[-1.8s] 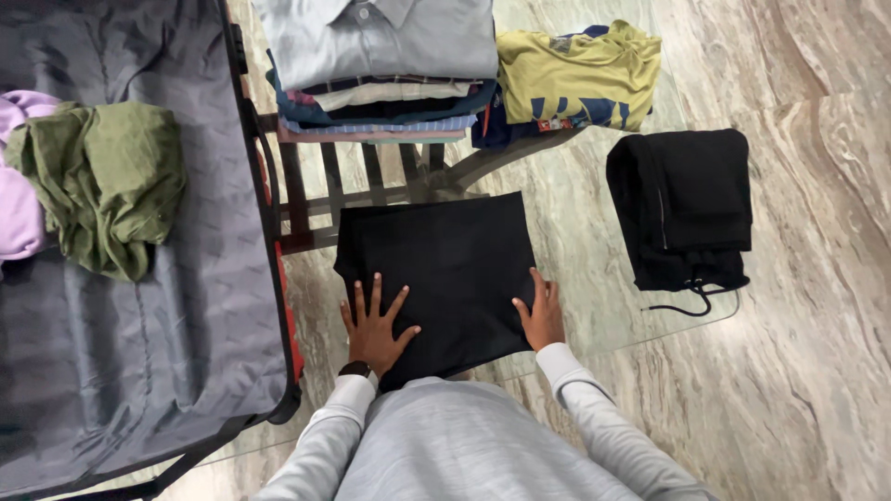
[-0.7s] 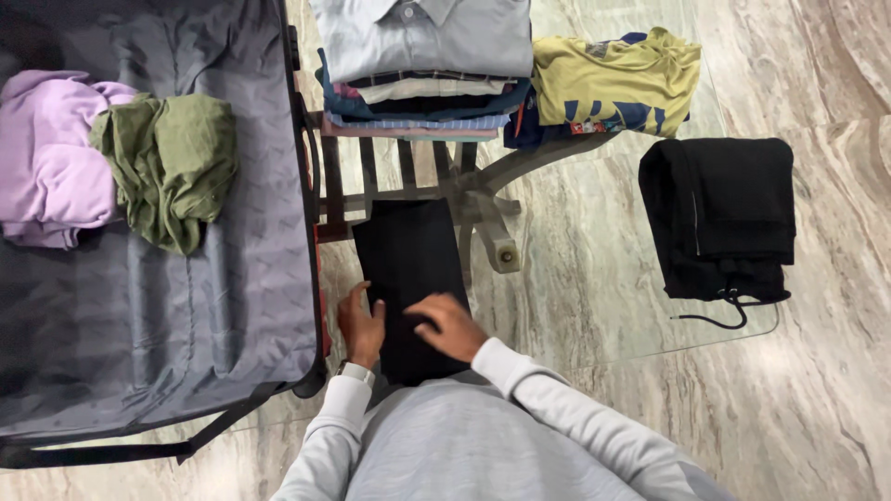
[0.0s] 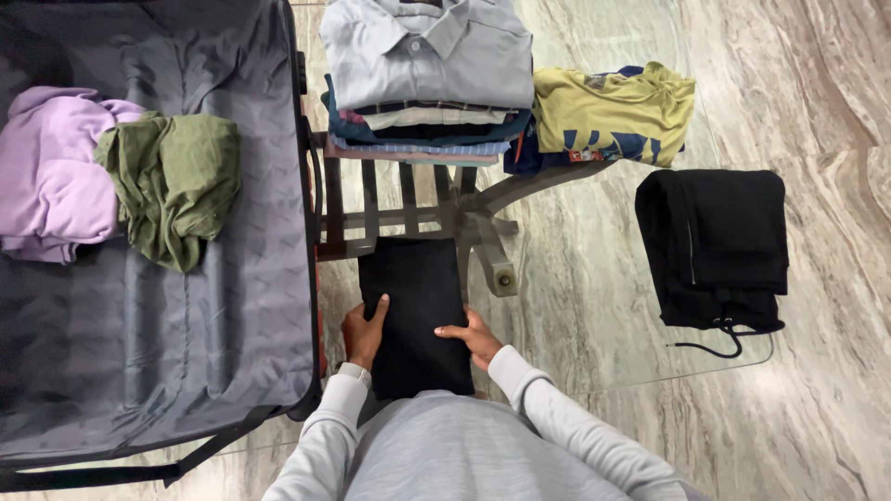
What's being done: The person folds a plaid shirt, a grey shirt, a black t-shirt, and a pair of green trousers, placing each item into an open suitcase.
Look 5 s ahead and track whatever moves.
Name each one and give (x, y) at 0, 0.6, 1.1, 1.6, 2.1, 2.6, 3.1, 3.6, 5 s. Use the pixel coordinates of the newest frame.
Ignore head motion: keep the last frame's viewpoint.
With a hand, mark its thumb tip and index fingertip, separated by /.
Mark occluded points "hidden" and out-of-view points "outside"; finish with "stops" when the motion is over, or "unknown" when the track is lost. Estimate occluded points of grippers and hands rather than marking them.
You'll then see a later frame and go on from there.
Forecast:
black t-shirt: (415, 317) (425, 313) (446, 265) (454, 319) (458, 313) (535, 260) (622, 126) (607, 120) (607, 120)
left hand: (387, 299)/(383, 313) (401, 306)/(407, 309) (359, 284)/(389, 287) (386, 337)/(369, 325) (403, 296)/(383, 269) (485, 266)/(491, 235) (562, 120)/(558, 97) (457, 259)/(446, 232) (315, 324)/(303, 310)
right hand: (439, 330)/(441, 305) (456, 312)/(451, 286) (468, 323)/(421, 300) (494, 338)/(514, 306) (522, 298)/(555, 284) (602, 263)/(610, 250) (709, 132)/(758, 114) (518, 224)/(537, 193) (260, 312)/(236, 262)

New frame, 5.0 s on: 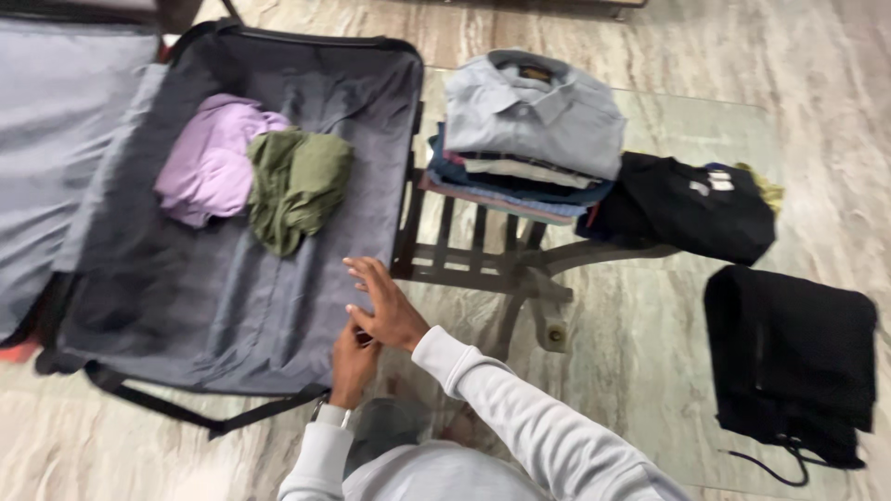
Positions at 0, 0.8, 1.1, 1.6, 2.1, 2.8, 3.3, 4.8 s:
olive green garment: (298, 185) (298, 185) (313, 178) (303, 190) (274, 271) (495, 327) (498, 323) (499, 307)
left hand: (381, 334)/(373, 319) (323, 265)/(309, 257) (302, 207)/(306, 228) (305, 213)/(317, 209) (275, 278)/(310, 275) (457, 374)/(454, 349) (460, 344)/(440, 313) (489, 373)/(512, 363)
right hand: (348, 307)/(344, 259) (339, 290)/(332, 268) (350, 294)/(346, 277) (355, 294)/(356, 275) (336, 326)/(354, 268) (522, 363)/(534, 350) (537, 356)/(544, 346) (529, 340)/(536, 321)

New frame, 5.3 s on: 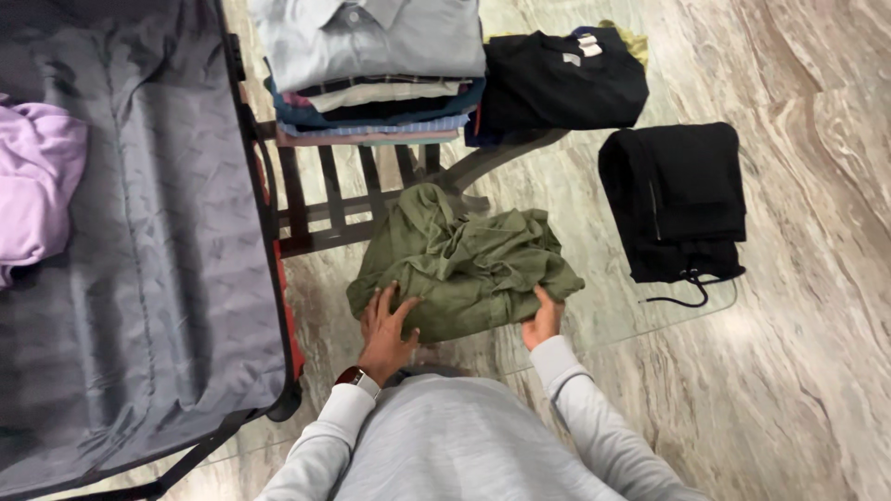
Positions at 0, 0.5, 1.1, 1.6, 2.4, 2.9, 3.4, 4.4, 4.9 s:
olive green garment: (459, 267) (461, 265) (430, 268) (436, 282) (448, 292) (460, 305) (449, 300) (444, 275) (449, 272)
left hand: (415, 332)/(416, 301) (419, 292)/(411, 255) (393, 316)/(399, 299) (397, 343)/(383, 339) (403, 269)/(361, 251) (437, 335)/(432, 317) (402, 372)/(428, 337) (365, 347)/(339, 334) (399, 331)/(412, 305)
right hand: (538, 287)/(544, 274) (511, 275)/(529, 236) (467, 287)/(480, 254) (510, 337)/(505, 320) (494, 358)/(508, 352) (493, 380)/(477, 369) (499, 357)/(481, 345) (600, 261)/(601, 250) (531, 277)/(561, 238)

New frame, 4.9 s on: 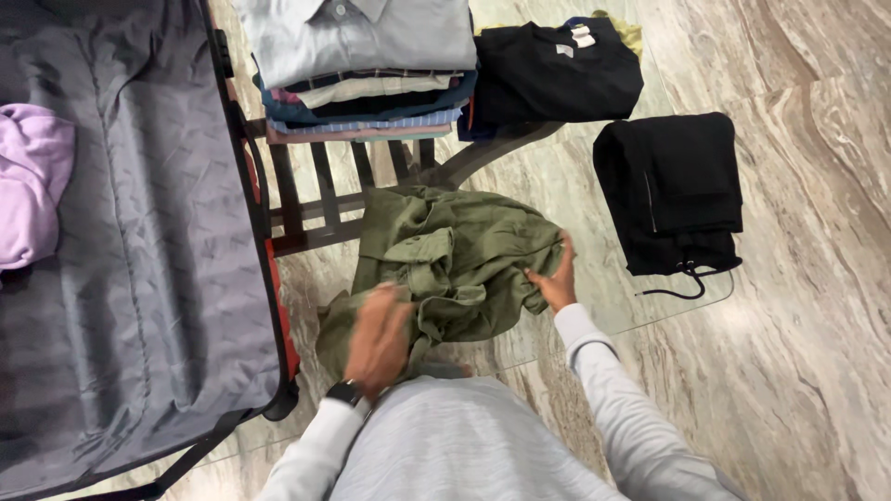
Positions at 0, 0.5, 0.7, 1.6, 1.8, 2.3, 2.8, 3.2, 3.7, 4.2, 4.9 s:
olive green garment: (445, 267) (449, 266) (448, 267) (436, 267) (436, 259) (438, 262) (443, 251) (440, 246) (433, 243) (433, 276) (438, 278)
left hand: (395, 326)/(408, 301) (352, 287)/(326, 251) (346, 289)/(335, 252) (358, 264)/(330, 230) (337, 244)/(311, 203) (410, 384)/(422, 356) (383, 370)/(388, 357) (385, 368)/(378, 334) (307, 307)/(339, 291) (333, 391)/(317, 378) (428, 266)/(431, 255)
right hand: (528, 271)/(558, 233) (598, 247)/(595, 209) (594, 248)/(597, 223) (545, 220)/(550, 206) (543, 215)/(549, 178) (497, 331)/(507, 318) (526, 262)/(516, 255) (475, 303)/(472, 280) (552, 331)/(552, 316) (619, 309)/(623, 297) (602, 313)/(605, 308)

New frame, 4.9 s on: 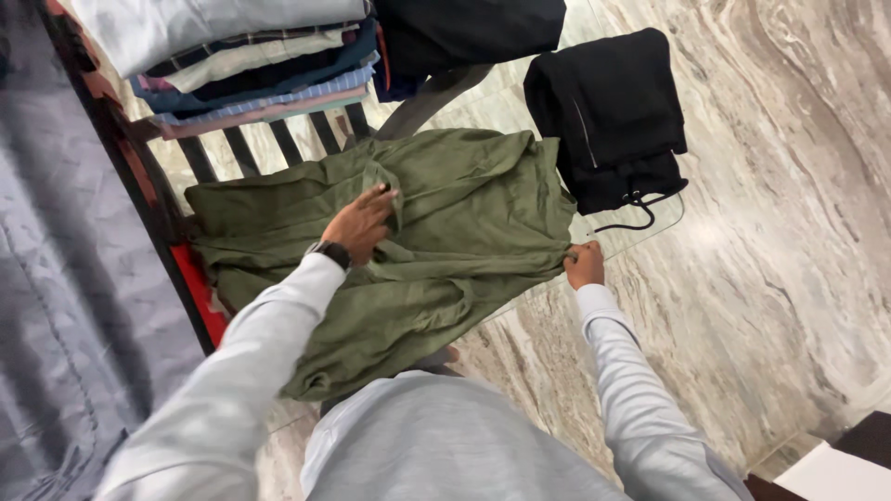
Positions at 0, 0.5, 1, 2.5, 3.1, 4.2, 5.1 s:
olive green garment: (390, 250) (386, 252) (395, 252) (392, 250) (392, 248) (393, 239) (390, 225)
left hand: (373, 242)/(375, 229) (291, 378)/(317, 328) (322, 398)/(326, 387) (358, 380)/(354, 353) (306, 364)/(308, 355) (342, 350)/(350, 313) (277, 287)/(278, 274)
right hand: (565, 253)/(567, 247) (570, 244)/(568, 242) (588, 259)/(581, 245) (553, 263)/(552, 234) (572, 223)/(567, 220) (520, 269)/(511, 245) (541, 214)/(553, 195)

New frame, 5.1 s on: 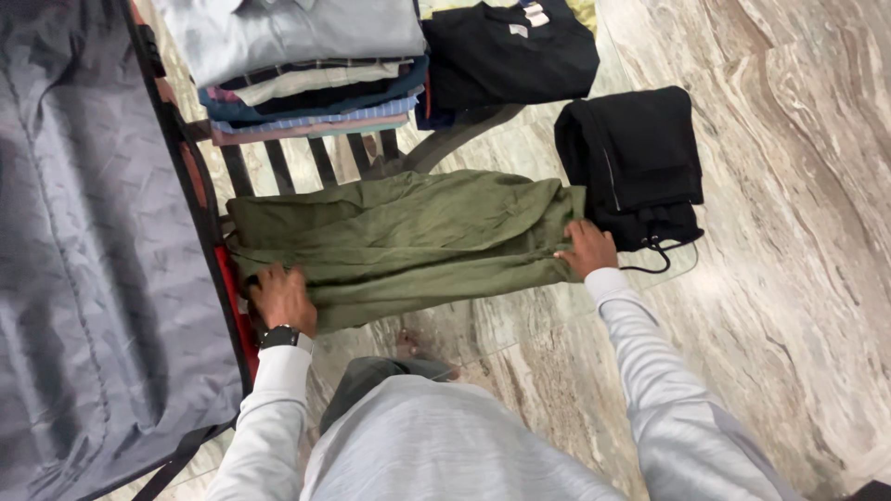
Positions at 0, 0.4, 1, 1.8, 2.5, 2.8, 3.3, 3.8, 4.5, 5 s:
olive green garment: (411, 248) (411, 252) (416, 258) (417, 272) (420, 266) (477, 251) (502, 254) (458, 259) (397, 262) (404, 268)
left hand: (295, 297)/(297, 284) (331, 316)/(306, 297) (290, 237)/(293, 193) (316, 325)/(301, 301) (319, 313)/(313, 309) (503, 328)/(505, 309) (433, 296)/(406, 273) (375, 274)/(369, 268) (343, 272)/(312, 256) (369, 269)/(361, 258)
right hand: (556, 253)/(570, 236) (528, 257)/(540, 243) (511, 204)/(505, 171) (524, 239)/(532, 222) (370, 266)/(351, 255) (509, 324)/(511, 303) (519, 274)/(502, 248) (483, 266)/(454, 244) (447, 227)/(453, 203) (459, 247)/(452, 235)

